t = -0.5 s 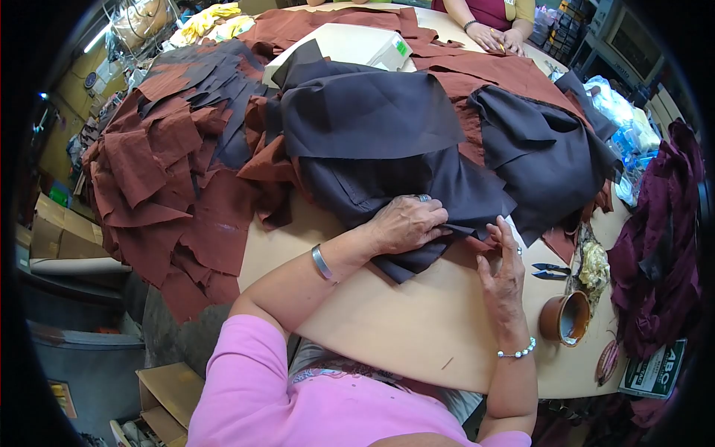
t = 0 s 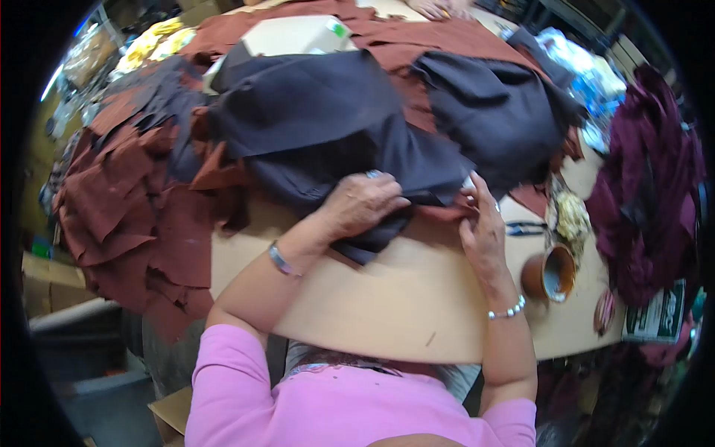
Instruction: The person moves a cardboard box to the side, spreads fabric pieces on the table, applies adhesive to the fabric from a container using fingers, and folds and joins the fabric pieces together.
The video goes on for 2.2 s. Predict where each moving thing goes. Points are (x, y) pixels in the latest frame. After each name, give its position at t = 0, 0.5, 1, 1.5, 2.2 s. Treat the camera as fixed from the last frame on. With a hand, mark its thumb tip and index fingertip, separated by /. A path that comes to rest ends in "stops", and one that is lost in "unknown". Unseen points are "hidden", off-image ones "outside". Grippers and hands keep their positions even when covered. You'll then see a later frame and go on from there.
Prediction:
dark navy fabric piece: (333, 140) (317, 123) (324, 120) (326, 120) (323, 114)
left hand: (403, 204)/(390, 199) (335, 133)/(347, 148) (320, 125)/(342, 126) (324, 126)/(348, 128) (328, 130)/(348, 129)

